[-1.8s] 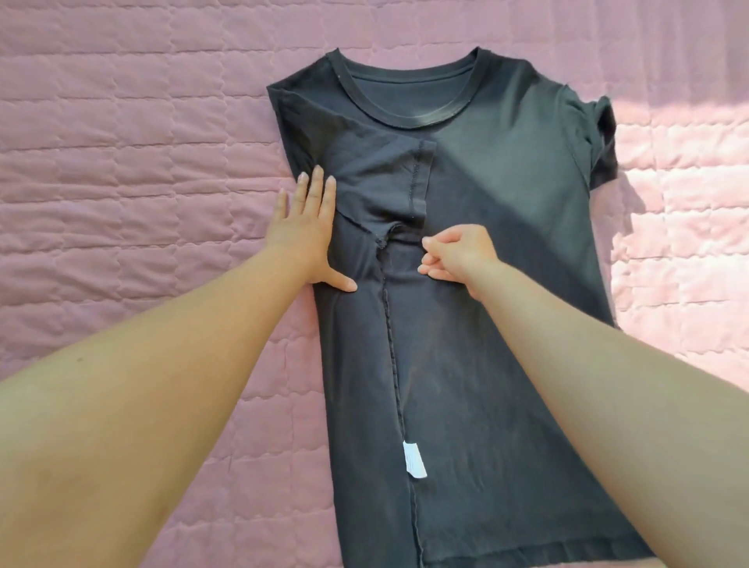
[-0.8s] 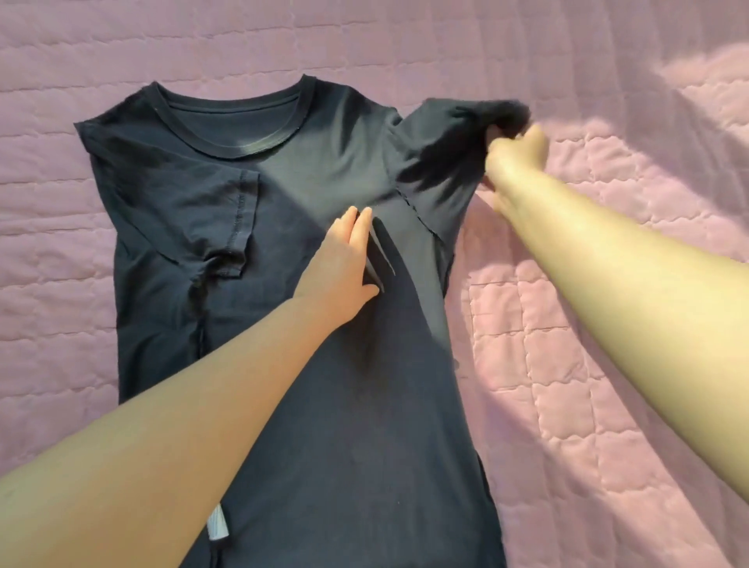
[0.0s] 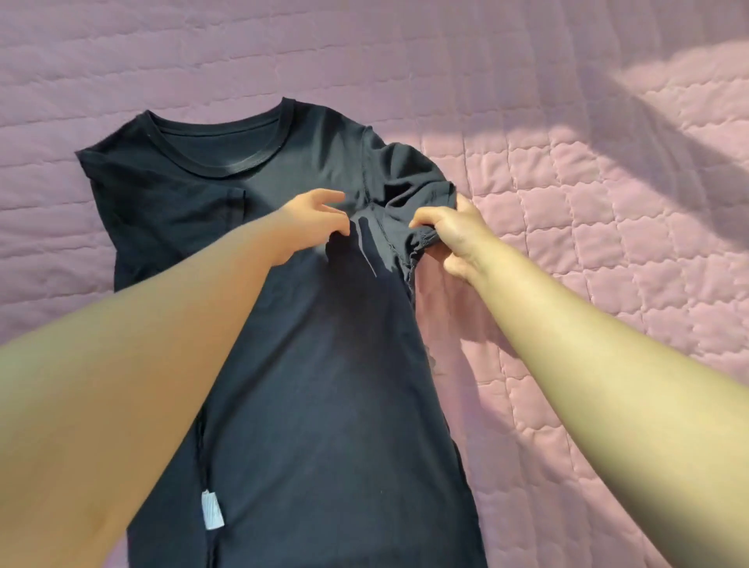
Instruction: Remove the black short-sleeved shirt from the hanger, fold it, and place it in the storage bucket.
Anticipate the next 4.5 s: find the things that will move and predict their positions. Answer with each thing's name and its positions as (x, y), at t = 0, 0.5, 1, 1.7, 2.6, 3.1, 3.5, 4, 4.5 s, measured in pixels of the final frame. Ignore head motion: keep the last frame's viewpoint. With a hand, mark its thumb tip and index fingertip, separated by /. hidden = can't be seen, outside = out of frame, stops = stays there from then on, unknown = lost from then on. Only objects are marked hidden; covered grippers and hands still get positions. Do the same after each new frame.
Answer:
black short-sleeved shirt: (293, 340) (259, 344) (265, 341) (252, 348) (244, 362) (247, 363) (245, 363) (237, 353) (243, 353)
left hand: (349, 227)/(349, 196) (275, 211)/(268, 208) (241, 221)/(240, 221) (241, 315)/(225, 286) (333, 515)/(344, 499) outside/(337, 558) outside (301, 371)/(303, 357) outside
right hand: (410, 226)/(419, 200) (262, 285)/(262, 246) (337, 169)/(326, 156) (296, 337)/(295, 290) outside (355, 557)/(366, 537) outside outside outside

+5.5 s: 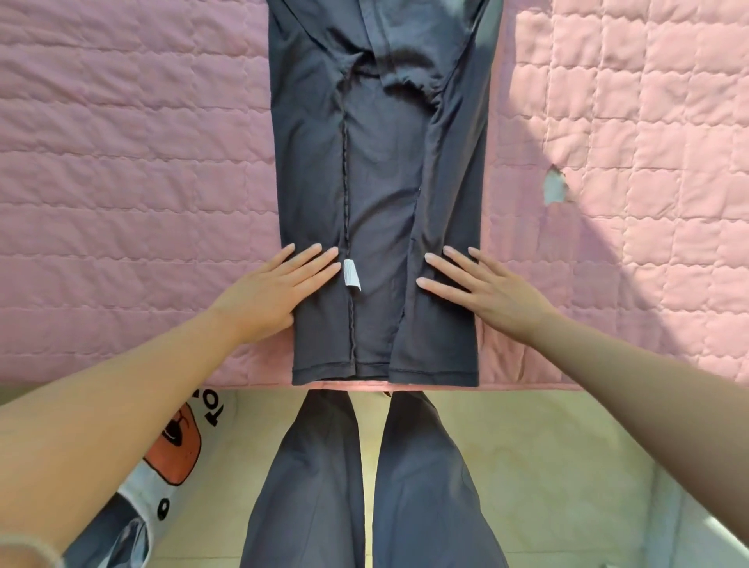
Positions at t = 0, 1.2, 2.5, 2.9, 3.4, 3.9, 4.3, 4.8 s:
black short-sleeved shirt: (380, 146) (388, 77) (388, 185) (384, 202) (380, 71) (378, 94) (380, 99) (354, 145)
left hand: (273, 301)/(333, 263) (289, 115)/(290, 80) (323, 322)/(293, 342) (298, 312)/(289, 321) outside (342, 152)/(322, 104) (290, 85)/(254, 111) (234, 135)/(228, 144)
right hand: (487, 278)/(429, 276) (508, 102)/(478, 107) (474, 314)/(486, 333) (497, 312)/(495, 313) outside (418, 139)/(423, 98) (464, 69)/(483, 102) (442, 81)/(440, 97)

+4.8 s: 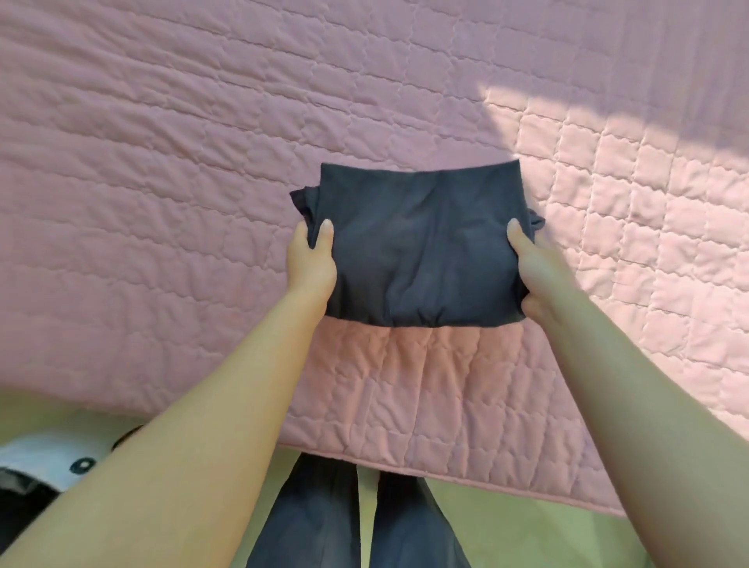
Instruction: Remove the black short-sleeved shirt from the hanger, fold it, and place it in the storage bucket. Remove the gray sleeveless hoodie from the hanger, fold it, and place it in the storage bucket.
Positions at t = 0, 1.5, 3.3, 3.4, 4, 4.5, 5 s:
black short-sleeved shirt: (421, 246) outside (118, 477) (120, 489) (120, 489) (120, 489) hidden
left hand: (323, 218)/(309, 220) outside (121, 524)/(87, 520) (87, 530)/(74, 526) outside unknown
right hand: (508, 215)/(500, 222) outside (108, 451)/(97, 435) (81, 481)/(79, 466) outside unknown

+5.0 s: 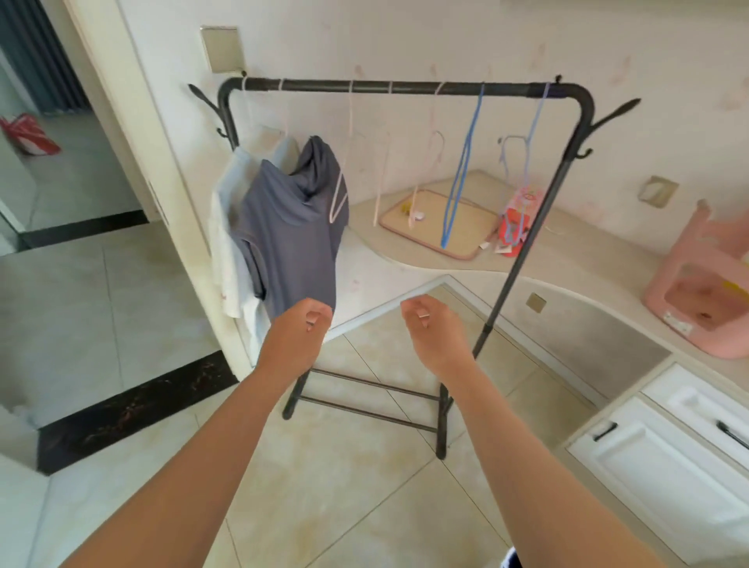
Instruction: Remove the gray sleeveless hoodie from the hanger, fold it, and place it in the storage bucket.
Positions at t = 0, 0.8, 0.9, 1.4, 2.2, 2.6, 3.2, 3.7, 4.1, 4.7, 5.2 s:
gray sleeveless hoodie: (293, 240) (293, 240) (293, 240) (307, 235) (342, 244) (334, 287) (319, 303) (336, 278) (318, 282) (272, 268) (270, 265)
pale pink wire hanger: (284, 141) (284, 141) (284, 141) (296, 152) (311, 145) (302, 186) (329, 224) (346, 210) (312, 183) (308, 160) (304, 160)
left hand: (326, 311)/(332, 312) (252, 200)/(246, 187) (255, 196)/(250, 182) (290, 205)/(293, 199) (313, 146)/(306, 131) (306, 187)/(312, 184) (305, 199)/(311, 200) (285, 181)/(285, 188) (283, 179)/(285, 184) (258, 167)/(262, 171) (242, 166)/(246, 170)
right hand: (410, 304)/(400, 307) (302, 183)/(297, 178) (297, 180)/(295, 175) (292, 148)/(291, 149) (318, 130)/(315, 144) (312, 182)/(326, 192) (355, 211)/(341, 223) (371, 218)/(357, 225) (347, 186)/(331, 197) (318, 141)/(318, 143) (315, 139)/(317, 141)

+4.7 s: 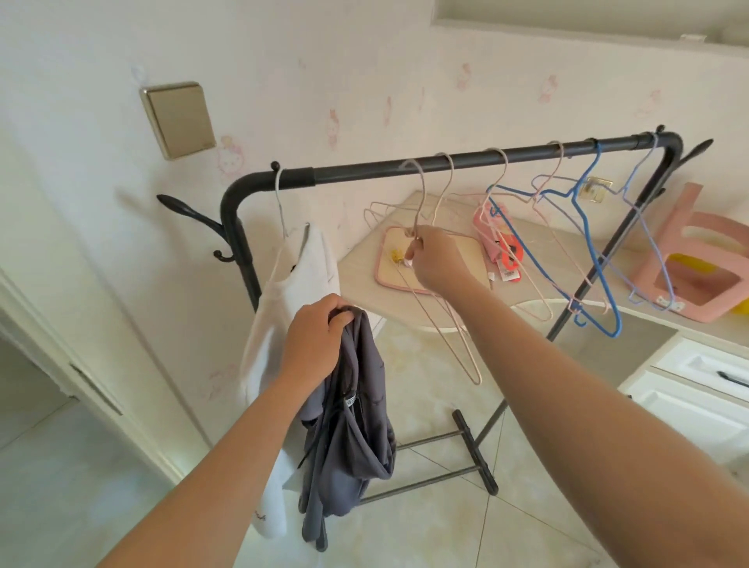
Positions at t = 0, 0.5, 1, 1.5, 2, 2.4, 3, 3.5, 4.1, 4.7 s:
gray sleeveless hoodie: (349, 422) (339, 417) (368, 466) (535, 567) outside outside outside hidden hidden outside
pale pink wire hanger: (431, 281) (390, 271) (381, 259) (381, 259) hidden hidden hidden hidden hidden hidden
left hand: (344, 308)/(355, 313) (322, 316)/(332, 321) (415, 374)/(425, 377) (642, 513)/(660, 525) outside unknown
right hand: (423, 246)/(409, 245) (384, 236)/(379, 235) (447, 293)/(430, 285) outside/(624, 566) outside outside unknown

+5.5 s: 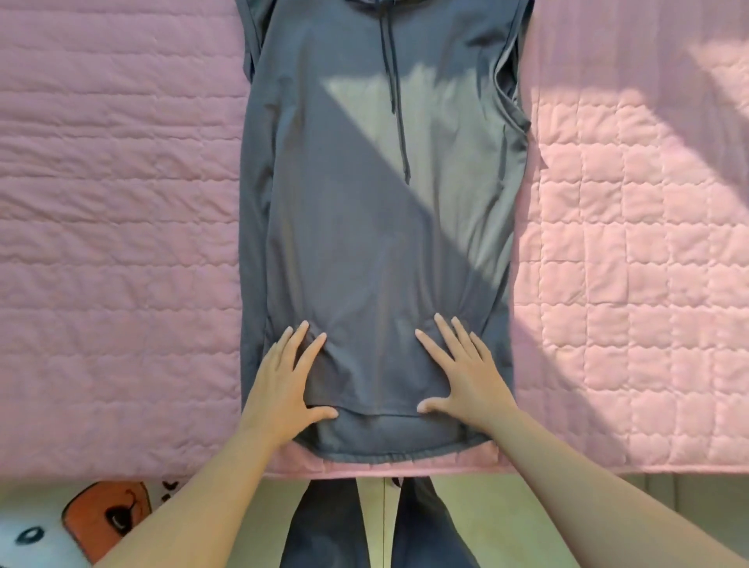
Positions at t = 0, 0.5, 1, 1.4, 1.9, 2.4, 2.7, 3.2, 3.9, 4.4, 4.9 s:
gray sleeveless hoodie: (384, 211) (383, 225) (385, 229) (377, 238) (379, 233) (380, 237) (381, 239) (384, 251) (384, 244) (386, 246) (386, 233)
left hand: (336, 412)/(321, 336) (256, 411)/(276, 373) (272, 409)/(275, 375) (172, 420)/(177, 407) (210, 426)/(233, 401) (192, 438)/(206, 419) (200, 431)/(204, 418) (170, 483)/(188, 448) (210, 401)/(221, 373) (259, 188)/(237, 171) (226, 153)/(217, 156)
right hand: (416, 408)/(419, 328) (516, 416)/(501, 411) (536, 412)/(533, 383) (581, 417)/(558, 398) (579, 425)/(552, 403) (597, 427)/(570, 405) (567, 416)/(564, 404) (616, 452)/(582, 422) (560, 367)/(547, 343) (499, 174)/(518, 131) (540, 169)/(552, 162)

